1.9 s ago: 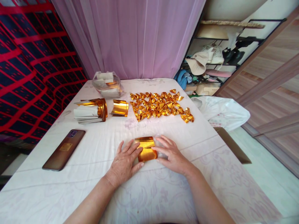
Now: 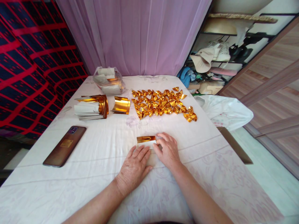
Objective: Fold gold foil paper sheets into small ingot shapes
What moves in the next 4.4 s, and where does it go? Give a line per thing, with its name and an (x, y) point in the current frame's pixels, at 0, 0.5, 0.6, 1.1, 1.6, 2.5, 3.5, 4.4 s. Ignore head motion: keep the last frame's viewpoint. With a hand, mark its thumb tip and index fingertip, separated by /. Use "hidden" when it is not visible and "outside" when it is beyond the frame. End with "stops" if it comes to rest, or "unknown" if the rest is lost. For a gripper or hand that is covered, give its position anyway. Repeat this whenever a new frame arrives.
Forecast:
left hand: (152, 166)/(151, 152) (152, 166)/(151, 152) (152, 166)/(151, 151) (153, 165)/(151, 150) (152, 165)/(152, 150) (152, 164)/(151, 150) (142, 165)/(143, 153) (139, 161)/(139, 153)

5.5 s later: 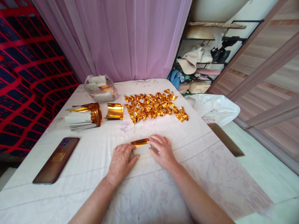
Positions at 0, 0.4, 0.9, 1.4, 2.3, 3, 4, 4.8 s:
gold foil paper sheet with white back: (141, 147) (141, 147) (142, 148) (142, 151) (142, 152) (144, 146) (144, 154) (144, 154)
left hand: (136, 155)/(136, 149) (136, 155)/(136, 148) (138, 157)/(137, 148) (133, 151)/(132, 144) (136, 149)/(134, 143) (144, 150)/(142, 147) (138, 152)/(130, 137) (142, 160)/(143, 152)
right hand: (150, 148)/(147, 143) (152, 145)/(150, 146) (155, 152)/(152, 154) (152, 156)/(150, 158) (151, 156)/(151, 159) (148, 157)/(145, 143) (152, 149)/(148, 149) (150, 149)/(148, 140)

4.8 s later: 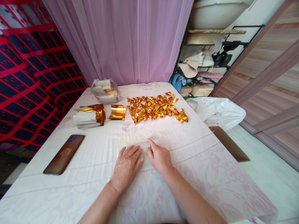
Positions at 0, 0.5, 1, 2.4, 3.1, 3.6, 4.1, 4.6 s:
left hand: (141, 159)/(143, 151) (139, 157)/(142, 152) (136, 158)/(142, 152) (135, 158)/(138, 151) (144, 170)/(146, 158) (145, 171)/(145, 158) (144, 170)/(146, 158) (139, 170)/(141, 159)
right hand: (149, 148)/(148, 140) (158, 160)/(148, 156) (155, 162)/(148, 159) (149, 153)/(148, 156) (149, 152)/(148, 154) (150, 152)/(148, 149) (151, 152)/(149, 151) (151, 152)/(149, 153)

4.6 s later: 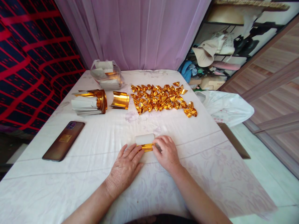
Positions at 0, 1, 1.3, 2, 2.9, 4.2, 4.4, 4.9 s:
left hand: (142, 161)/(144, 151) (143, 162)/(145, 152) (143, 162)/(146, 152) (137, 162)/(140, 153) (137, 150)/(138, 144) (135, 148)/(137, 145) (137, 150)/(140, 147) (136, 146)/(136, 148)
right hand: (155, 145)/(152, 145) (152, 148)/(153, 147) (150, 149)/(152, 148) (155, 148)/(152, 146) (156, 147)/(151, 145) (151, 148)/(151, 150) (151, 149)/(150, 151) (152, 144)/(150, 146)

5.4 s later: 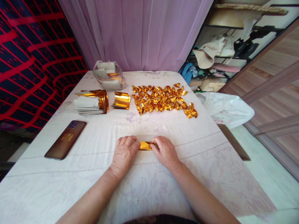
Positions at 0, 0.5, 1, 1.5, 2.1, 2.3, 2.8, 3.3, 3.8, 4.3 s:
left hand: (138, 146)/(140, 146) (145, 158)/(146, 148) (146, 159)/(147, 148) (146, 158)/(146, 148) (145, 159)/(147, 148) (146, 158)/(147, 148) (142, 161)/(144, 149) (137, 162)/(139, 150) (143, 161)/(146, 152) (144, 148)/(142, 152)
right hand: (153, 143)/(152, 145) (154, 142)/(152, 145) (154, 143)/(151, 145) (150, 146)/(151, 146) (158, 147)/(155, 146) (156, 149)/(151, 144) (149, 159)/(147, 146) (151, 158)/(148, 146) (151, 152)/(146, 150) (150, 150)/(146, 149)

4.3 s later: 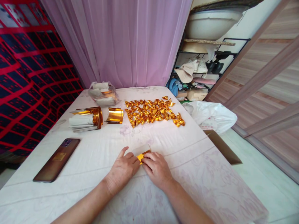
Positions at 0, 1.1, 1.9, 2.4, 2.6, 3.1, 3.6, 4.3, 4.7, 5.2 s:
left hand: (138, 162)/(136, 166) (137, 163)/(137, 164) (138, 161)/(136, 163) (136, 161)/(136, 163) (136, 161)/(136, 162) (138, 161)/(136, 161) (137, 160)/(137, 161) (142, 169)/(145, 164) (141, 167)/(144, 161) (141, 158)/(138, 159)
right hand: (144, 163)/(140, 162) (146, 161)/(145, 164) (146, 159)/(146, 163) (147, 159)/(146, 163) (147, 160)/(146, 162) (145, 160)/(145, 162) (149, 161)/(146, 161) (151, 161)/(146, 161) (157, 160)/(148, 158) (150, 161)/(144, 159)

